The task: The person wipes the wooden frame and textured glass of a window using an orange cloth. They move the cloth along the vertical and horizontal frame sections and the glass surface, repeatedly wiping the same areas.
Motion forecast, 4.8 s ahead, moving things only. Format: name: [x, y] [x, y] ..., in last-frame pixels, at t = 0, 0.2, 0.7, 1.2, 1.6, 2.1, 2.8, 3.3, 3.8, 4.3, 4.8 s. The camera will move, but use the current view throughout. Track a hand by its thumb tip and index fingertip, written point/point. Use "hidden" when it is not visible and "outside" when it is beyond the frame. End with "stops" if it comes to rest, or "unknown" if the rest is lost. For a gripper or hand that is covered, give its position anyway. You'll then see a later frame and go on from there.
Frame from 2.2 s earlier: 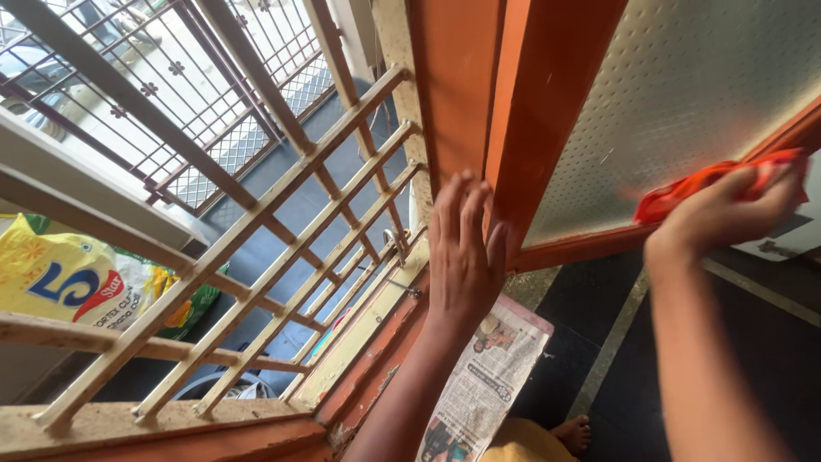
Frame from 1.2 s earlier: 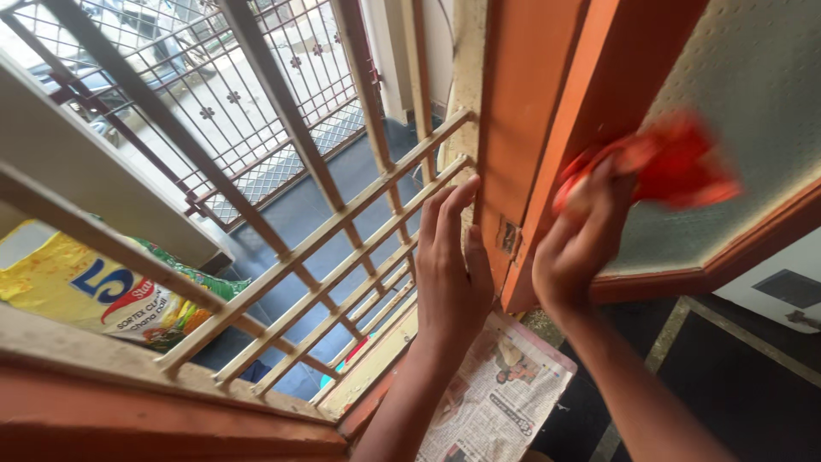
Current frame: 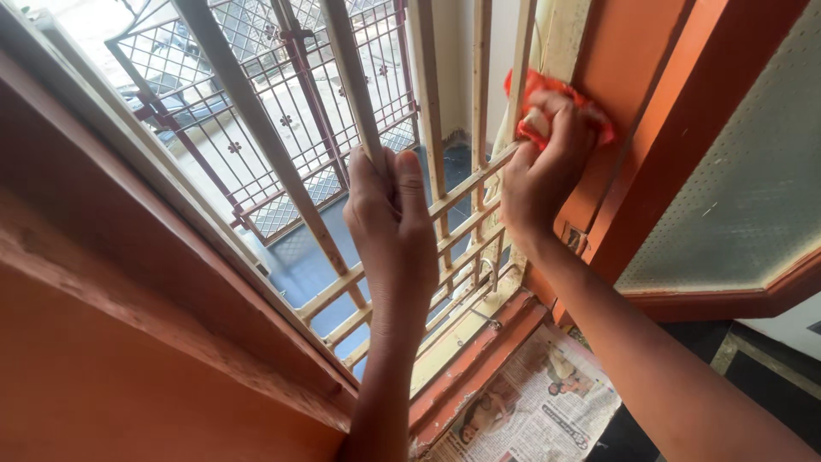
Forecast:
orange cloth: [558, 105] [539, 131] [557, 128] outside outside outside hidden outside outside [574, 136] [584, 104]
left hand: [406, 152]/[403, 182] [416, 163]/[403, 178] [410, 169]/[397, 173] [428, 169]/[411, 174] [431, 179]/[413, 176] outside outside outside [540, 111]/[545, 71] [523, 146]/[527, 112] [520, 157]/[529, 115]
right hand: [535, 142]/[532, 103] [527, 150]/[527, 122] [536, 147]/[534, 110] [591, 35]/outside outside outside unknown

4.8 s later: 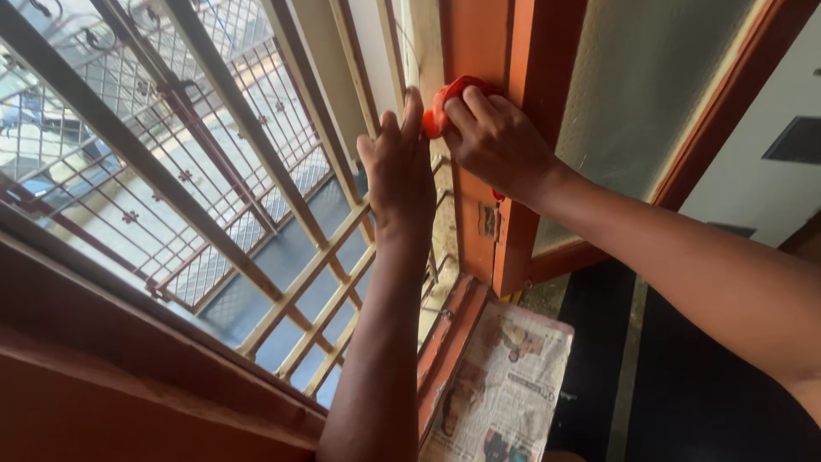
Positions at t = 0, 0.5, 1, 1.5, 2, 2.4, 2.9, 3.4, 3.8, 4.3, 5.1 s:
orange cloth: [452, 103] [442, 257] hidden hidden hidden [435, 298] [448, 253] [401, 259] [403, 287] [359, 297] [376, 278]
left hand: [412, 160]/[410, 120] [409, 161]/[404, 113] [407, 161]/[404, 125] [395, 168]/[392, 124] [402, 169]/[397, 133] [401, 172]/[396, 136] [418, 212]/[412, 172] [378, 334]/[374, 285] [381, 337]/[357, 290] [382, 327]/[373, 303] [374, 356]/[362, 313]
right hand: [457, 130]/[453, 116] [466, 254]/[463, 256] [418, 232]/[424, 220] [399, 244]/[414, 217] [412, 252]/[412, 230] [435, 280]/[435, 266] [458, 253]/[457, 234] [402, 261]/[399, 239] [411, 278]/[400, 251] [357, 323]/[348, 302] [375, 262]/[359, 254]

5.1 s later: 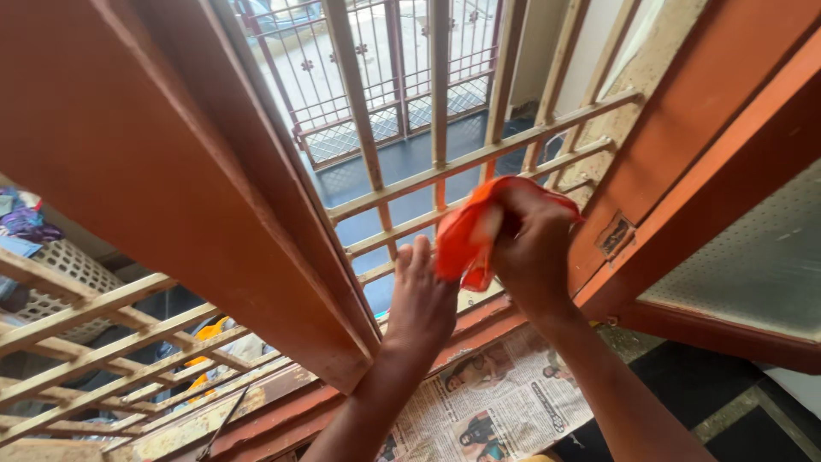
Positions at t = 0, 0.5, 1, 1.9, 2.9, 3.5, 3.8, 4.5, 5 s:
orange cloth: [488, 221] [555, 133] [614, 99] [538, 140] [399, 218] [361, 303] [350, 241] [398, 377] [401, 367]
left hand: [441, 289]/[452, 248] [457, 264]/[460, 247] [465, 257]/[470, 238] [353, 306]/[226, 269] [303, 311]/[192, 279] [318, 316]/[202, 282] [343, 319]/[216, 291] [359, 327]/[268, 312] [370, 326]/[277, 312]
right hand: [495, 206]/[485, 190] [481, 192]/[517, 136] [571, 139]/[602, 100] [515, 175]/[516, 152] [359, 264]/[369, 230] [358, 329]/[348, 322] [353, 304]/[349, 270] [393, 397]/[388, 358] [388, 392]/[379, 360]

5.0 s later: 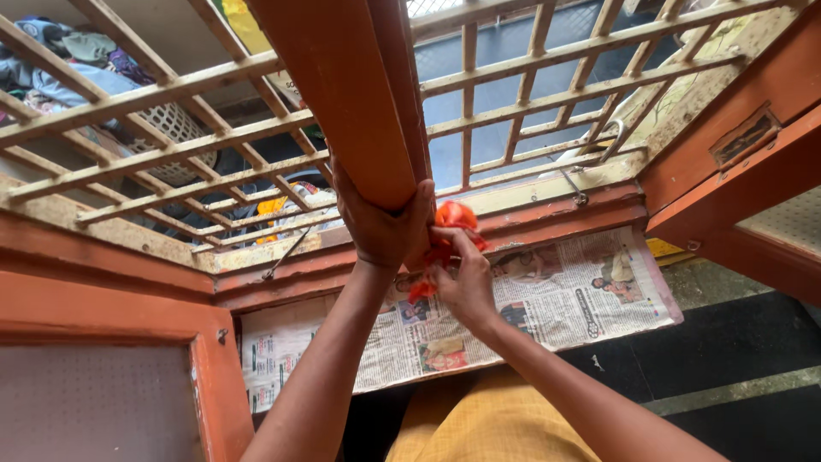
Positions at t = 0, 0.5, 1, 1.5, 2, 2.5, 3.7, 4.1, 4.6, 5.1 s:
orange cloth: [449, 237] [477, 139] [474, 22] [582, 29] [414, 99] [421, 182] outside outside [175, 79] [175, 143]
left hand: [426, 187]/[340, 150] [425, 194]/[341, 162] [426, 199]/[349, 165] [416, 187]/[329, 137] [386, 195]/[314, 143] [359, 204]/[306, 140] [142, 127]/[135, 98] [129, 125]/[115, 92] [144, 114]/[94, 60] [286, 212]/[252, 169]
right hand: [432, 257]/[429, 226] [510, 157]/[513, 116] [481, 70]/[475, 62] [617, 23]/[631, 4] [409, 151]/[403, 129] [413, 202]/[414, 169] [132, 42]/outside outside [201, 127]/[136, 78] [205, 187]/[139, 157]

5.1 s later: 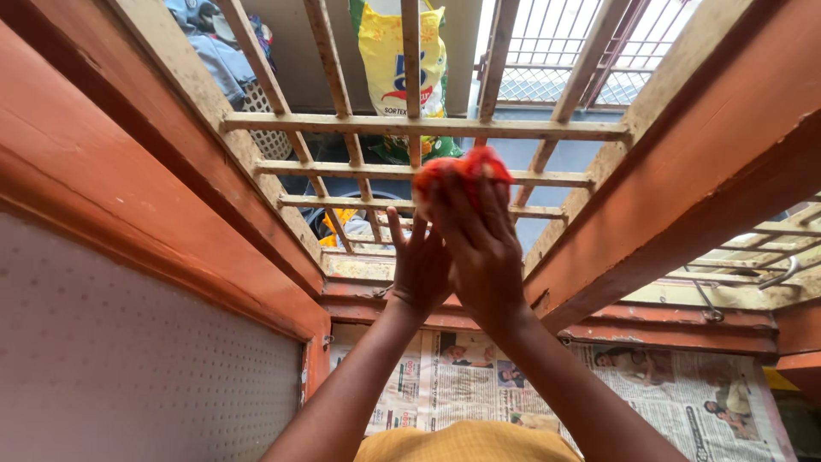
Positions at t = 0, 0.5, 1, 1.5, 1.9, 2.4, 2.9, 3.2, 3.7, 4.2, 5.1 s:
orange cloth: [462, 180] [504, 173] [476, 163] [534, 187] [376, 190] [444, 196] [432, 197] [491, 226] [347, 252] [419, 273] [457, 273]
left hand: [473, 247]/[466, 204] [455, 222]/[451, 199] [426, 222]/[409, 198] [507, 222]/[502, 210] [390, 210]/[361, 183] [466, 215]/[453, 189] [459, 213]/[462, 183] [501, 241]/[521, 212] [384, 263]/[385, 249] [437, 280]/[438, 271] [451, 296]/[445, 293]
right hand: [462, 220]/[435, 185] [478, 211]/[474, 175] [456, 205]/[443, 166] [552, 271]/[546, 191] [623, 268]/[605, 236] [616, 231]/[601, 184] [603, 201]/[580, 157] [579, 209]/[558, 172] [575, 240]/[552, 208] [570, 238]/[555, 214] [562, 244]/[550, 216]

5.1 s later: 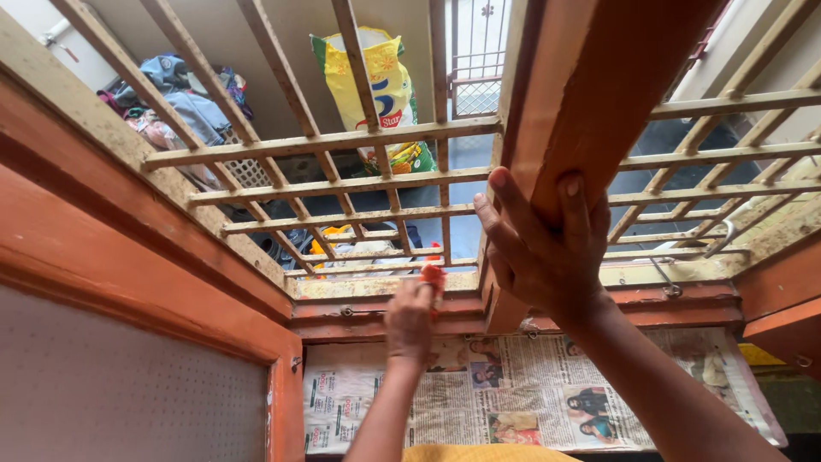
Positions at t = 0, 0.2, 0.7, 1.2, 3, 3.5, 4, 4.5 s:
orange cloth: [432, 275] [355, 297] [431, 289] [487, 346] outside outside hidden hidden
left hand: [429, 298]/[423, 296] [340, 288]/[342, 291] [428, 288]/[423, 289] [498, 311]/[485, 309] [736, 101]/[728, 123] [765, 115]/[720, 123] [767, 116]/[720, 111] [777, 95]/[745, 76]
right hand: [500, 228]/[486, 203] [503, 225]/[486, 203] [499, 231]/[483, 210] [538, 323]/[542, 284] outside unknown

